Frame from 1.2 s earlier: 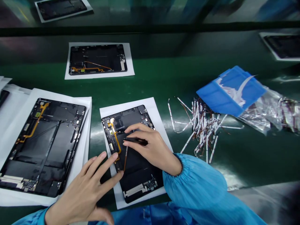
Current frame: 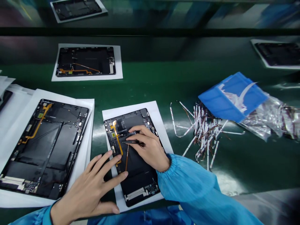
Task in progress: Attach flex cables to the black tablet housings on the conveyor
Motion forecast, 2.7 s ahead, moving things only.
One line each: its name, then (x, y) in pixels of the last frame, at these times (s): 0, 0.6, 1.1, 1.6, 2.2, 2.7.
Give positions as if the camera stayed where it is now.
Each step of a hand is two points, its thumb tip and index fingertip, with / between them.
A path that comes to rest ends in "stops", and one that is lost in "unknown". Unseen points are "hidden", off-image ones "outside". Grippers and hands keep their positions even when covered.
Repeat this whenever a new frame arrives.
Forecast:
black tweezers: (134, 142) (133, 142) (135, 136) (136, 137) (135, 135) (132, 133)
thin brown flex cable: (127, 157) (127, 157) (127, 152) stops
left hand: (118, 206)/(128, 172) (120, 198)/(128, 170) (120, 157)/(124, 147) (120, 149)/(123, 139) (121, 148)/(123, 138) (123, 149)/(126, 144)
right hand: (130, 139)/(126, 140) (129, 140)/(124, 137) (129, 135)/(127, 136) (130, 136)/(127, 137) (129, 133)/(127, 134) (127, 133)/(126, 131)

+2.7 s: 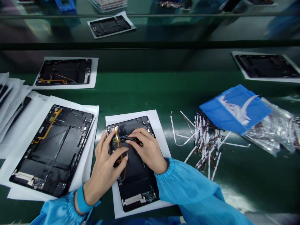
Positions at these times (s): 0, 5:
black tweezers: (133, 139) outside
thin brown flex cable: (127, 155) (137, 159)
left hand: (123, 154)/(126, 149) (138, 190)/(149, 197)
right hand: (128, 139)/(127, 137) (268, 112)/(259, 109)

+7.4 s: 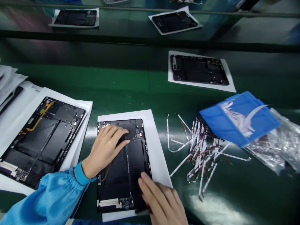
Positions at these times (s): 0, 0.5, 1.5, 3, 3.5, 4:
black tablet housing on white sheet: (123, 165) (123, 165) (122, 159) hidden (82, 63) (60, 65)
black tablet housing on white sheet: (199, 69) (199, 69) (199, 69) (199, 69) (199, 69) (173, 47)
black tweezers: (144, 211) (131, 169) (128, 157) (184, 153) (168, 152) (165, 150)
thin brown flex cable: (108, 170) (114, 167) (58, 67) stops
left hand: (127, 140)/(127, 133) (126, 139)/(128, 130) outside/(132, 192) unknown
right hand: (150, 193)/(136, 179) (137, 167)/(124, 155) (137, 157)/(123, 143) (188, 149)/(184, 139) (178, 147)/(168, 138) (173, 148)/(165, 138)

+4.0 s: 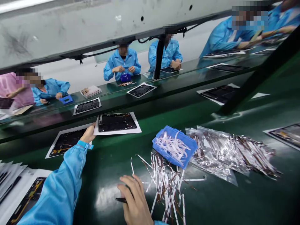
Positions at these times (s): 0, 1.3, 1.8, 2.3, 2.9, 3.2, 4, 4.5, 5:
black tablet housing on white sheet: (117, 122) outside stops
black tweezers: (122, 200) (169, 185) (176, 181) (188, 198) outside outside outside outside outside
right hand: (131, 196)/(118, 188) (164, 186)/(167, 185) (162, 181)/(171, 190) (171, 192)/(181, 197) outside outside outside outside outside

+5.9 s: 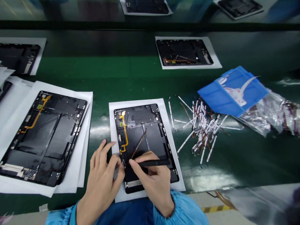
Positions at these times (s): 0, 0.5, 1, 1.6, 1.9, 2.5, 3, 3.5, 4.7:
black tweezers: (153, 162) (152, 163) (152, 163) (153, 163) (152, 162) (152, 160) (150, 162) (162, 170) (151, 188)
thin brown flex cable: (138, 144) (138, 145) (138, 144) (138, 144) (137, 143) (138, 143) (137, 144) (115, 183) (132, 185)
left hand: (117, 163)/(119, 165) (118, 163)/(119, 165) (117, 163)/(119, 166) (117, 163)/(119, 165) (118, 162)/(119, 165) (118, 162)/(119, 165) (118, 162)/(120, 162) (115, 175)/(122, 173) (128, 179)/(133, 175)
right hand: (132, 158)/(134, 164) (132, 158)/(134, 163) (131, 159)/(134, 164) (132, 159)/(135, 164) (132, 159)/(135, 163) (131, 160)/(133, 161) (131, 159)/(134, 163) (145, 166)/(138, 170) (137, 177)/(135, 184)

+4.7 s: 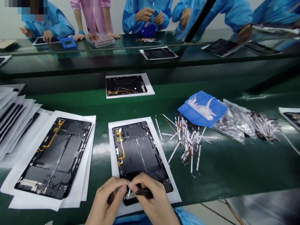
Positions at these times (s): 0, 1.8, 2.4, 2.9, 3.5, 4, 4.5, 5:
black tweezers: (144, 193) hidden (234, 98) (125, 181) (139, 149) (138, 147) stops
thin brown flex cable: (129, 192) (138, 187) hidden hidden (128, 161) stops
left hand: (125, 186)/(130, 185) (123, 185)/(130, 176) (119, 191)/(113, 163) (107, 196)/(107, 151) (117, 204)/(125, 175) (118, 204)/(125, 174) (116, 194)/(127, 172) (117, 189)/(128, 172)
right hand: (133, 184)/(131, 189) (156, 193)/(145, 189) (220, 98)/(223, 96) (120, 169)/(118, 174) (129, 149)/(128, 149) (129, 147)/(129, 147) stops

